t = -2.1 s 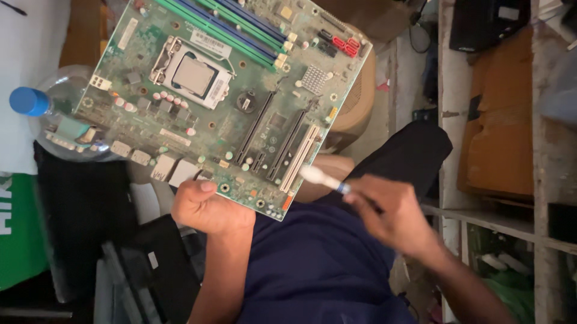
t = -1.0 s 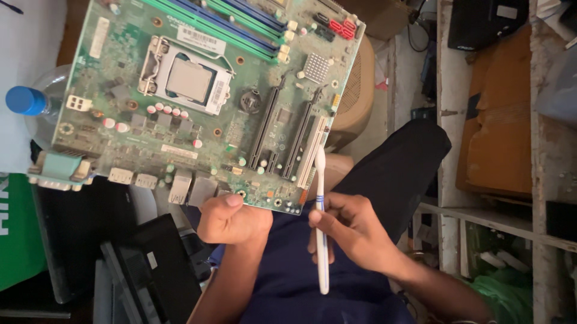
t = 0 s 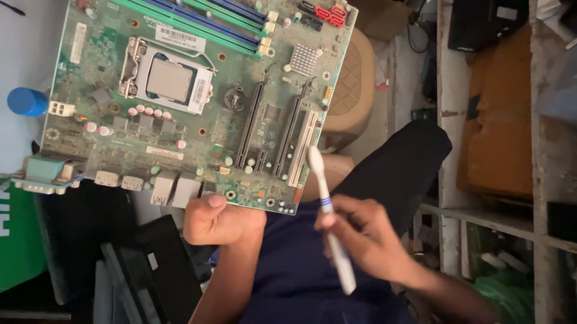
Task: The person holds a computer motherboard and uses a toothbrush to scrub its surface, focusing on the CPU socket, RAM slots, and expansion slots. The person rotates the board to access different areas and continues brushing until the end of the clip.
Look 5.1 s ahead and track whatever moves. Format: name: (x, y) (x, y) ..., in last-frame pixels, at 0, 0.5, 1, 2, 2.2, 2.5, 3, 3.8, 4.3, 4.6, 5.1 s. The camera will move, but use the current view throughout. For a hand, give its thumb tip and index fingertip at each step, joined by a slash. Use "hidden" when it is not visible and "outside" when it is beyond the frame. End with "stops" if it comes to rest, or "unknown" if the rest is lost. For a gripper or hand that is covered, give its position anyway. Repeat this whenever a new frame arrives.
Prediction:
green computer motherboard: (207, 83) (217, 82) (219, 81) (226, 81) stops
white and blue toothbrush: (328, 212) (346, 194) (352, 186) (359, 176) (356, 181) (360, 176) (359, 174) (352, 194) (352, 194) (357, 183) (360, 178)
left hand: (213, 201)/(218, 150) (211, 202)/(207, 142) (208, 201)/(205, 143) (211, 195)/(210, 140) (212, 198)/(211, 138) (209, 196)/(205, 140) (208, 194)/(201, 141) (207, 199)/(202, 140) (210, 201)/(205, 141) stops
right hand: (327, 216)/(326, 228) (352, 194)/(347, 190) (354, 188)/(348, 181) (359, 187)/(355, 180) (358, 192)/(354, 184) (362, 188)/(357, 180) (363, 184)/(358, 174) (361, 194)/(356, 184) stops

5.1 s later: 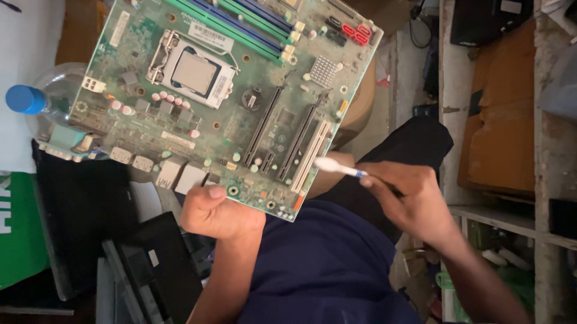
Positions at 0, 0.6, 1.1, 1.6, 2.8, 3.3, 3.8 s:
green computer motherboard: (231, 78) (230, 80) (231, 81) (232, 83) (270, 102) (235, 102) (279, 87)
white and blue toothbrush: (362, 175) (353, 189) (352, 191) (410, 160) (407, 125) (366, 158) (408, 139)
left hand: (212, 190)/(210, 135) (212, 195)/(207, 139) (212, 195)/(208, 137) (208, 189)/(207, 132) (282, 223)/(268, 182) (258, 225)/(240, 183) (241, 215)/(247, 154)
right hand: (362, 187)/(358, 180) (364, 188)/(357, 181) (360, 190)/(354, 183) (390, 165)/(371, 170) (418, 135)/(373, 122) (340, 183)/(326, 155) (370, 162)/(364, 146)

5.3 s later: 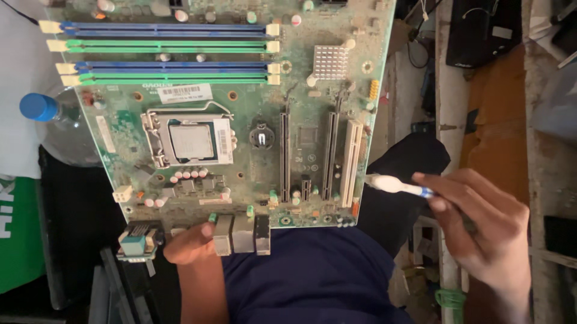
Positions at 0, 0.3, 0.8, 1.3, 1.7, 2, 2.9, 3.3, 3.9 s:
green computer motherboard: (233, 124) (196, 117) (186, 118) (196, 120) (211, 117) (269, 143) (311, 105) (316, 109) (255, 99)
white and blue toothbrush: (427, 193) (385, 209) (364, 186) (365, 184) (400, 198) (444, 155) (374, 203) (370, 209) (336, 203)
left hand: (204, 223)/(164, 180) (200, 228)/(188, 186) (212, 243)/(228, 221) (211, 232)/(222, 197) (207, 233)/(199, 188) (207, 228)/(194, 164) (210, 203)/(251, 159) (292, 199)/(285, 164) (251, 189)/(227, 149)
right hand: (439, 190)/(426, 175) (390, 216)/(387, 184) (369, 198)/(369, 164) (369, 205)/(369, 166) (404, 212)/(401, 178) (469, 174)/(414, 150) (396, 159)/(379, 157) (408, 163)/(385, 160) (349, 185)/(326, 198)

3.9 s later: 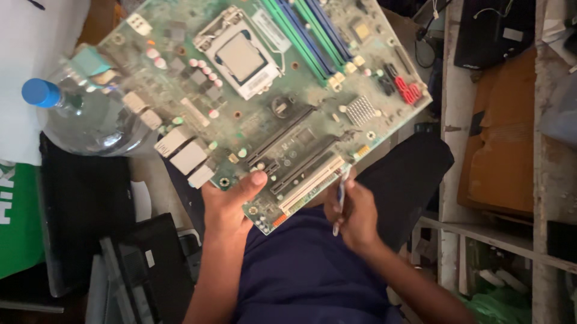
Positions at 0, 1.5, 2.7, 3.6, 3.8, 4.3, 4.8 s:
green computer motherboard: (269, 88) (245, 100) (252, 106) (256, 101) stops
white and blue toothbrush: (341, 196) (393, 177) (396, 175) (406, 165) (405, 163) (392, 165) (410, 145)
left hand: (261, 177)/(238, 137) (242, 194)/(206, 149) (244, 204)/(235, 190) (251, 196)/(227, 160) (250, 194)/(223, 158) (252, 193)/(218, 155) (248, 191)/(215, 152)
right hand: (354, 179)/(331, 191) (387, 180)/(382, 171) (401, 175)/(395, 160) (401, 172)/(397, 158) (400, 175)/(395, 162) (399, 163)/(392, 151) (415, 152)/(408, 140)

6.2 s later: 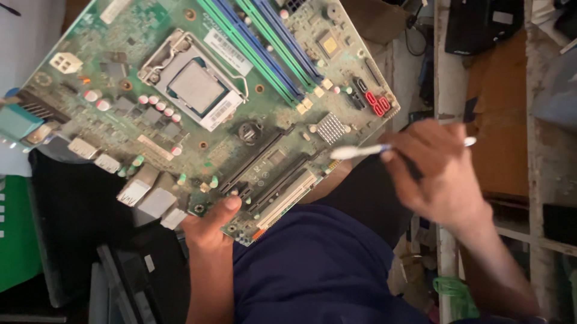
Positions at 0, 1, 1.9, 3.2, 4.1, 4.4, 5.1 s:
white and blue toothbrush: (389, 148) (405, 137) (397, 159) (381, 152) (381, 147) (375, 156) (386, 146)
left hand: (233, 200)/(204, 164) (236, 201)/(204, 162) (225, 200)/(191, 161) (248, 202)/(234, 182) (249, 200)/(245, 197) (239, 201)/(210, 171) (235, 201)/(206, 167)
right hand: (396, 149)/(395, 142) (404, 148)/(404, 138) (394, 161)/(385, 153) (385, 153)/(384, 146) (384, 149)/(380, 141) (381, 154)/(377, 143) (384, 149)/(384, 136)

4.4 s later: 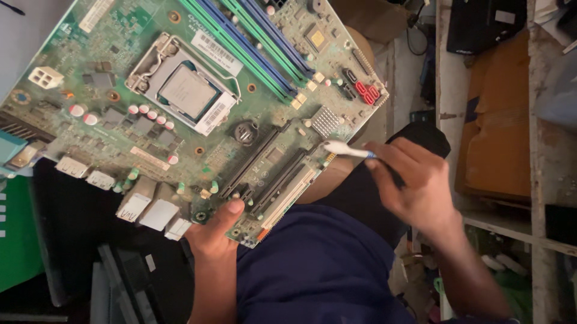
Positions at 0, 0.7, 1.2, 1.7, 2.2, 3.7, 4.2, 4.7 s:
green computer motherboard: (229, 106) (223, 107) (219, 104) (208, 106) (211, 103) (203, 101) (215, 103) (221, 104)
white and blue toothbrush: (372, 156) (384, 146) (386, 146) (383, 146) (370, 146) (388, 145) (370, 147) (374, 159)
left hand: (236, 203)/(207, 173) (232, 203)/(203, 169) (230, 200)/(200, 169) (223, 200)/(205, 182) (235, 199)/(228, 199) (225, 199)/(216, 195) (227, 196)/(214, 183) (227, 194)/(217, 187)
right hand: (379, 154)/(375, 143) (381, 149)/(381, 136) (384, 149)/(383, 136) (382, 148)/(382, 136) (370, 150)/(371, 139) (381, 147)/(385, 137) (368, 154)/(368, 143) (371, 163)/(372, 153)

